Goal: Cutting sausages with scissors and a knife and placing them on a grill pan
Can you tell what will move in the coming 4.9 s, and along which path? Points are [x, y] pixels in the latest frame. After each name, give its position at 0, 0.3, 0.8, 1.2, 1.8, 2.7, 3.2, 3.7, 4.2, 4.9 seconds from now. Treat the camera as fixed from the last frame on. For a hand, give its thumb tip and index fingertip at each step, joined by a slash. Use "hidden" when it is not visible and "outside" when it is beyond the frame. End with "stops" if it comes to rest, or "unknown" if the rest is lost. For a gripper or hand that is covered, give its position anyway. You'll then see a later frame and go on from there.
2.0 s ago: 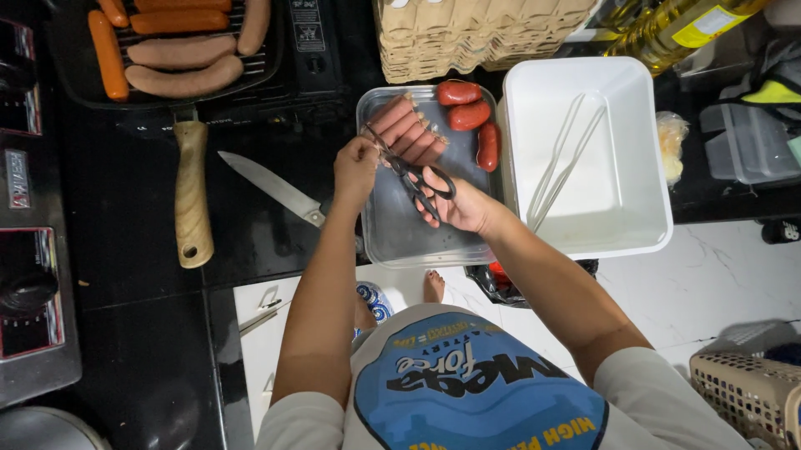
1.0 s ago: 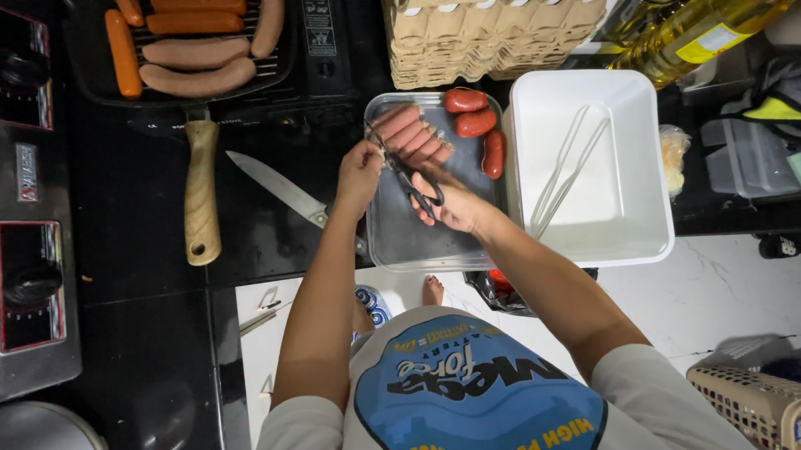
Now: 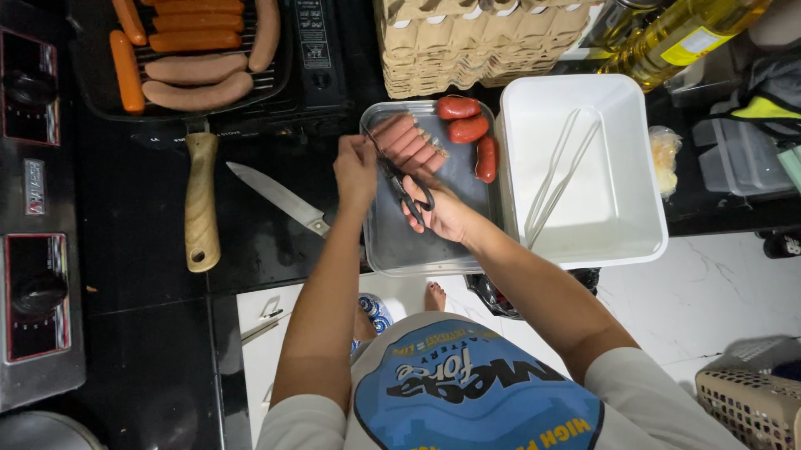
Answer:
black-handled scissors: [399, 183] [402, 186] [401, 188] [411, 200] [422, 205] [403, 181] [401, 177] [400, 171] [390, 167] [399, 178]
left hand: [367, 142]/[362, 141] [371, 144]/[365, 142] [370, 143]/[366, 140] [366, 137]/[365, 140] [364, 141]/[363, 145] [361, 145]/[365, 146] [359, 147]/[364, 148] [356, 144]/[363, 145] [360, 146]/[362, 150] [372, 153]/[373, 153]
right hand: [403, 175]/[403, 184] [406, 176]/[403, 191] [417, 175]/[401, 197] [430, 190]/[411, 218] [445, 203]/[427, 240] [413, 169]/[405, 198] [411, 165]/[412, 197] [411, 163]/[405, 186] [402, 153]/[401, 189] [405, 164]/[404, 191]

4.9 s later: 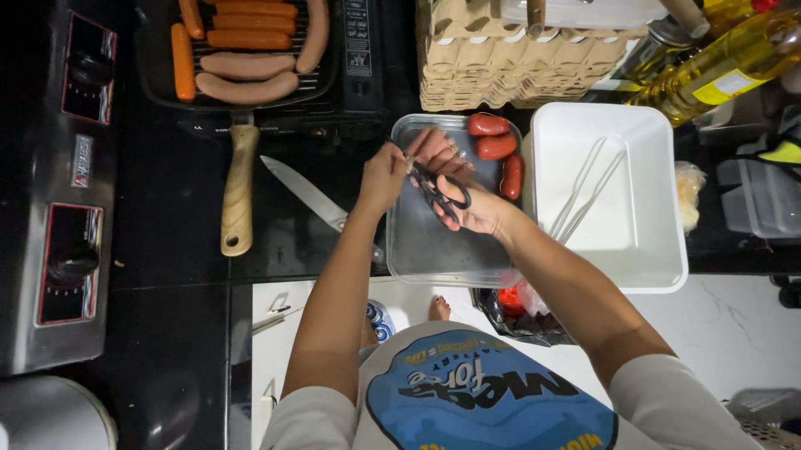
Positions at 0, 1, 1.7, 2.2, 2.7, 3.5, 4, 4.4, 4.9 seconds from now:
black-handled scissors: [428, 185] [754, 406] [727, 403] [535, 285] [480, 220] [452, 183] [448, 161] [473, 196] [467, 203]
bunch of linked pink sausages: [439, 155] [482, 163] [482, 163] [430, 167] [432, 165] [428, 161] [428, 158] [439, 170] [432, 164]
left hand: [402, 159]/[403, 159] [604, 325]/[601, 319] [689, 324]/[705, 318] [449, 141]/[435, 137] [445, 152]/[434, 140] [420, 152]/[411, 144] [427, 162]/[418, 143] [439, 160]/[437, 132] [430, 152]/[430, 129]
right hand: [436, 172]/[431, 198] outside/[733, 405] [749, 447]/[710, 405] [553, 319]/[529, 299] [491, 231]/[477, 245] [473, 181]/[449, 196] [464, 158]/[439, 182] [492, 202]/[465, 211] [486, 205]/[460, 215]

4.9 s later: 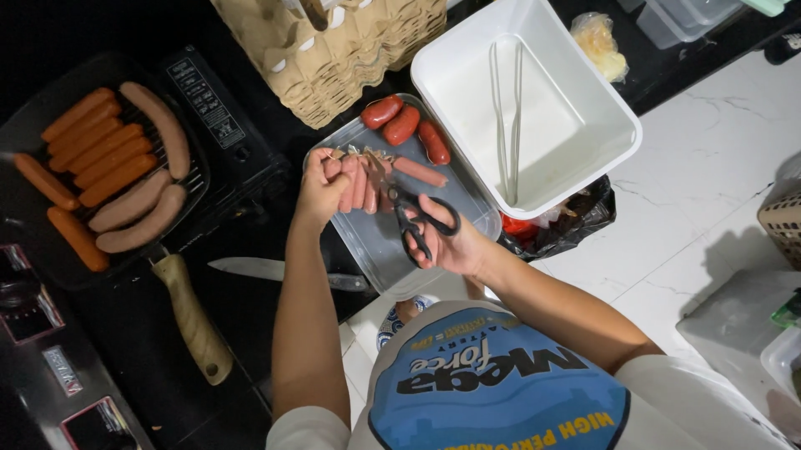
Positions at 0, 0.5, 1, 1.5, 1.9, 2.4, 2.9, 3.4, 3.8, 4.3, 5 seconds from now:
black-handled scissors: [404, 204] [379, 173] [423, 201] [423, 210] [415, 202] [410, 179] [454, 196] [445, 219] [425, 196] [427, 186] [472, 224]
bunch of linked pink sausages: [358, 183] [356, 184] [379, 182] [382, 185] [379, 182] [333, 159] [403, 185] [397, 184] [396, 181] [404, 181] [414, 182]
left hand: [349, 173]/[335, 153] [351, 179]/[338, 157] [386, 173]/[358, 156] [382, 183]/[378, 174] [391, 192]/[379, 182] [347, 157]/[328, 146] [418, 187]/[390, 169] [405, 190]/[400, 179] [421, 191]/[403, 173] [433, 192]/[428, 178] [422, 178]/[414, 152]
right hand: [422, 195]/[405, 219] [385, 170]/[381, 196] [436, 196]/[427, 227] [444, 202]/[432, 242] [427, 183]/[413, 220] [423, 174]/[403, 175] [468, 201]/[450, 215] [460, 221]/[453, 241] [434, 202]/[428, 206] [439, 196]/[429, 196] [483, 229]/[473, 234]

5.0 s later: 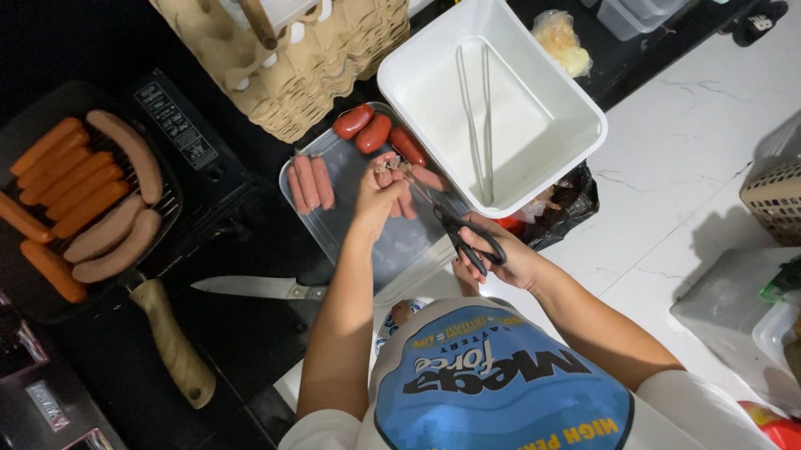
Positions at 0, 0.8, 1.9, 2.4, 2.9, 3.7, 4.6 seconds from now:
black-handled scissors: [451, 224] [429, 211] [476, 185] [481, 199] [512, 203] [357, 284] [281, 266]
bunch of linked pink sausages: [393, 186] [393, 187] [323, 174] stops
left hand: [402, 182]/[392, 157] [409, 186]/[395, 156] [449, 204]/[421, 170] [394, 200]/[356, 172] [443, 167]/[434, 159] [267, 267]/[264, 254] [295, 418]/[300, 405]
right hand: [460, 228]/[453, 233] [436, 215]/[435, 221] [507, 204]/[480, 203] [517, 216]/[483, 212] [558, 220]/[504, 218] [385, 296]/[372, 264] [303, 306]/[295, 293]

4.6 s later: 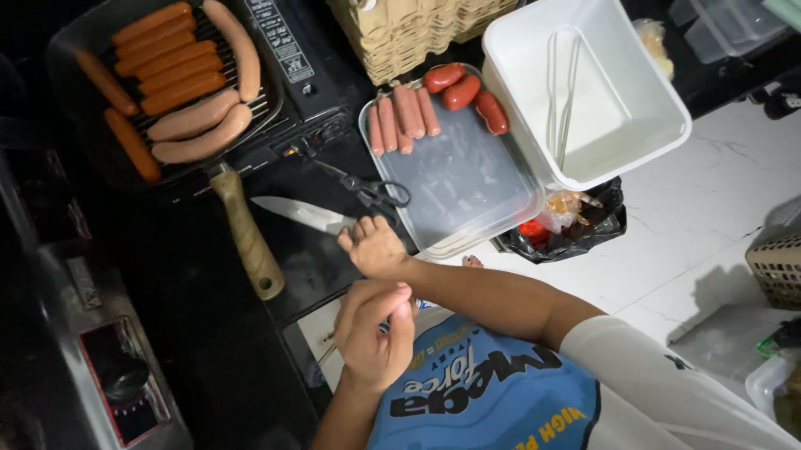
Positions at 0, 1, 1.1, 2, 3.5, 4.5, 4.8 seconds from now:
kitchen knife: [323, 220] [624, 200] [622, 197] [565, 156] [512, 138] [512, 102] [509, 111]
short plump red sausage: [443, 77] [449, 76] [450, 73] [473, 106] [475, 119] [496, 140] [491, 132]
left hand: [398, 301]/[403, 291] [445, 80]/[455, 68] [445, 79]/[451, 73] [447, 87]/[474, 92] [448, 113]/[467, 106] [479, 143]/[477, 123] [478, 131]/[480, 114]
right hand: [350, 246]/[344, 231] [640, 264]/[626, 241] [639, 260]/[625, 237] [564, 224]/[559, 202] [513, 215]/[517, 205] [506, 193]/[514, 188] [508, 198]/[517, 191]

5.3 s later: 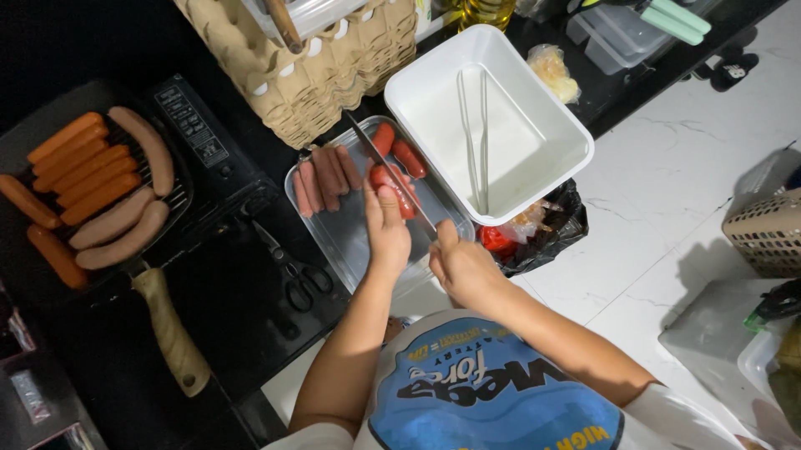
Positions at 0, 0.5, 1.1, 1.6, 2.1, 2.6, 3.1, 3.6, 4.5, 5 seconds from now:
kitchen knife: [403, 190] [395, 173] [383, 175] [382, 185] [377, 171] [383, 180] [374, 166] [379, 179] [439, 212] [483, 226]
short plump red sausage: [393, 191] [401, 195] [392, 189] [376, 180] [388, 189] [383, 188] [390, 196] [384, 197] [365, 182] [347, 142]
left hand: [378, 189]/[372, 162] [391, 193]/[387, 179] [384, 183]/[375, 175] [363, 168]/[357, 166] [376, 182]/[368, 179] [379, 189]/[360, 171] [392, 203]/[372, 184] [382, 206]/[367, 188] [341, 171]/[338, 160] [327, 119]/[334, 104]
right hand: [430, 258]/[439, 247] [420, 239]/[433, 226] [418, 238]/[429, 226] [424, 248]/[431, 237] [412, 236]/[422, 225] [419, 245]/[428, 233] [397, 232]/[414, 222] [403, 232]/[415, 223] [448, 223]/[454, 249] [494, 251]/[484, 251]

